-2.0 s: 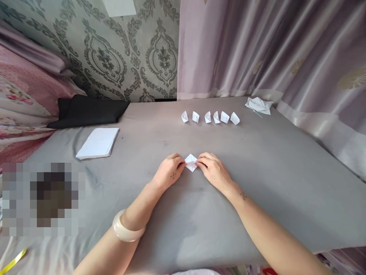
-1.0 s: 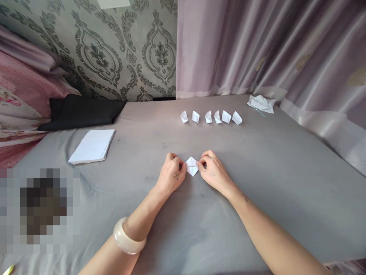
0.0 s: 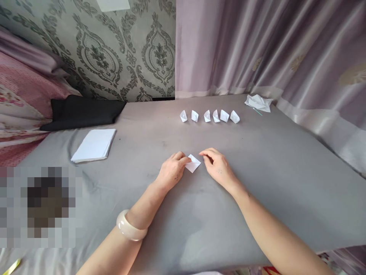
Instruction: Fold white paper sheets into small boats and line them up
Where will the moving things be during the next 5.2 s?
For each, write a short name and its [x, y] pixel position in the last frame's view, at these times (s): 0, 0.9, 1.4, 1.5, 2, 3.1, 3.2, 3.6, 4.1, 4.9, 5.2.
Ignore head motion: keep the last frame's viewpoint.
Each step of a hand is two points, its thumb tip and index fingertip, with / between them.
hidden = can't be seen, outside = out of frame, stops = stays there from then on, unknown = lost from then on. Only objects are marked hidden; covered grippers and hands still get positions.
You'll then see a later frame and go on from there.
folded white paper boat: [193, 163] [189, 163] [190, 164] [189, 155] [190, 159] stops
left hand: [184, 162]/[192, 162] [185, 162]/[183, 163] [187, 160]/[185, 159] [189, 156]/[188, 157] [188, 160]/[188, 164] [183, 165]/[183, 169] [182, 164]/[182, 169] [179, 162]/[181, 165] [181, 162]/[180, 165] [180, 162]/[185, 159] [181, 163]/[190, 162]
right hand: [205, 157]/[198, 157] [189, 161]/[192, 167] [190, 159]/[193, 160] [191, 156]/[195, 157] [195, 159]/[193, 156] [194, 164]/[192, 165] [194, 162]/[192, 165] [194, 159]/[194, 163] [193, 159]/[195, 164] [192, 159]/[198, 162] [202, 154]/[198, 154]

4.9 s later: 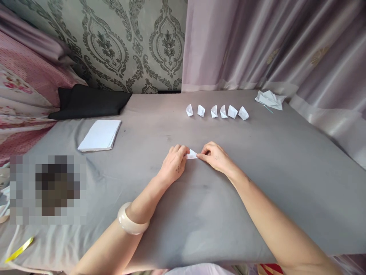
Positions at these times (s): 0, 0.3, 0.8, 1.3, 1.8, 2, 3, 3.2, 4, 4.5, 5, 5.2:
folded white paper boat: [192, 155] [194, 155] [191, 154] [191, 154] [191, 154] [191, 153] [200, 155] [203, 161] [203, 154] [200, 150] [203, 154] [200, 160]
left hand: [185, 156]/[190, 154] [185, 157]/[195, 157] [184, 156]/[190, 155] [185, 155]/[189, 156] [184, 155]/[188, 156] [187, 155]/[188, 156] [201, 156]/[196, 159] [203, 159]/[196, 166] [202, 156]/[198, 159] [200, 156]/[197, 156] [198, 155]/[199, 157] [198, 155]/[204, 156]
right hand: [197, 155]/[203, 158] [207, 150]/[204, 149] [202, 164]/[191, 157] [193, 163]/[189, 157] [194, 162]/[192, 160] [194, 157]/[194, 162] [205, 151]/[199, 153] [204, 155]/[200, 160] [205, 151]/[200, 155] [205, 153]/[205, 154] [205, 155]/[202, 157] [205, 160]/[198, 159]

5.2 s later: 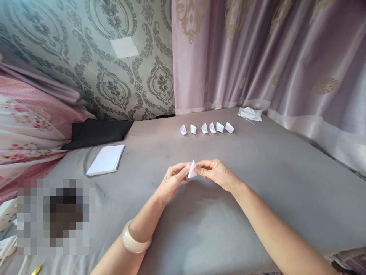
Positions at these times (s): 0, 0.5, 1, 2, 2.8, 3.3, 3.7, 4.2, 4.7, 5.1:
folded white paper boat: [192, 170] [194, 179] [191, 163] [189, 171] [191, 169] [190, 170] [185, 169] stops
left hand: [190, 166]/[196, 167] [194, 177]/[192, 182] [191, 169]/[187, 167] [189, 164]/[188, 169] [191, 164]/[188, 170] [190, 165]/[188, 171] [184, 163]/[182, 164] [184, 164]/[185, 164] [188, 170]/[191, 167] [188, 169]/[191, 168]
right hand: [196, 169]/[191, 169] [197, 178]/[196, 180] [193, 167]/[196, 165] [188, 170]/[186, 178] [186, 173]/[186, 183] [185, 174]/[184, 185] [191, 169]/[189, 164] [193, 168]/[189, 167] stops

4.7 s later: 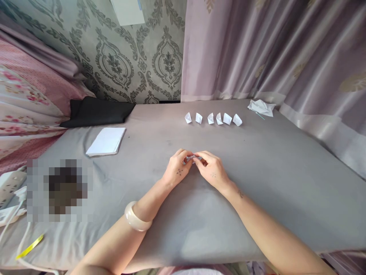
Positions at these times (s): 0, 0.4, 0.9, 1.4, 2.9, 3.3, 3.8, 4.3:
left hand: [191, 160]/[194, 157] [191, 159]/[194, 158] [191, 160]/[193, 159] [189, 162]/[194, 160] [188, 164]/[188, 167] [190, 160]/[188, 161] stops
right hand: [195, 159]/[192, 156] [196, 157]/[191, 157] [196, 158]/[192, 158] [198, 159]/[195, 159] [195, 167]/[196, 167] [196, 162]/[196, 165] [195, 162]/[193, 165] [194, 165]/[193, 168]

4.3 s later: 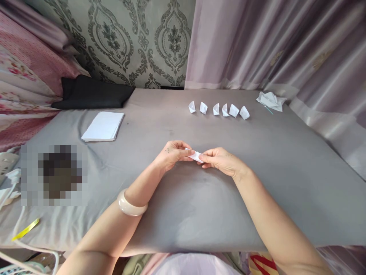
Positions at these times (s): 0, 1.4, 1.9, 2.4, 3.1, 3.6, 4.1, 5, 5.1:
folded white paper boat: [196, 156] [195, 156] [195, 146] [194, 148] [194, 149] [194, 150] [192, 147] [197, 152] [196, 152]
left hand: [196, 153]/[190, 151] [194, 151]/[190, 151] [198, 148]/[195, 151] [195, 145]/[188, 154] [199, 149]/[193, 155] [196, 143]/[193, 153] [190, 137]/[192, 148] [196, 146]/[199, 143] [195, 147]/[198, 144]
right hand: [198, 157]/[196, 160] [198, 158]/[203, 161] [198, 150]/[197, 152] [196, 155]/[195, 159] [195, 156]/[195, 161] [194, 159]/[192, 162] [193, 153]/[193, 162] [198, 151]/[196, 156] [200, 151]/[196, 156]

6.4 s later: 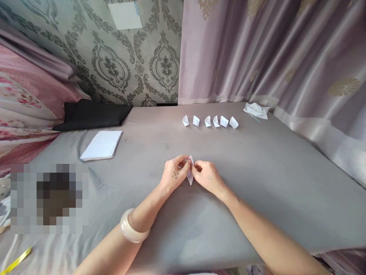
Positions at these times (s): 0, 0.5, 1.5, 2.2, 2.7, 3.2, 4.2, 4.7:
folded white paper boat: [190, 170] [190, 169] [187, 169] [187, 167] [190, 168] [192, 169] [187, 167] [175, 125]
left hand: [190, 162]/[193, 160] [188, 161]/[191, 161] [184, 162]/[185, 165] [182, 164]/[184, 164] [184, 169]/[192, 168] [189, 168]/[191, 172] [183, 166]/[186, 168] [163, 142]/[165, 145]
right hand: [191, 164]/[193, 175] [191, 164]/[191, 172] [194, 181]/[191, 181] [193, 177]/[194, 182] [203, 170]/[196, 172] [203, 170]/[196, 174] [195, 169]/[192, 174] [179, 130]/[177, 133]

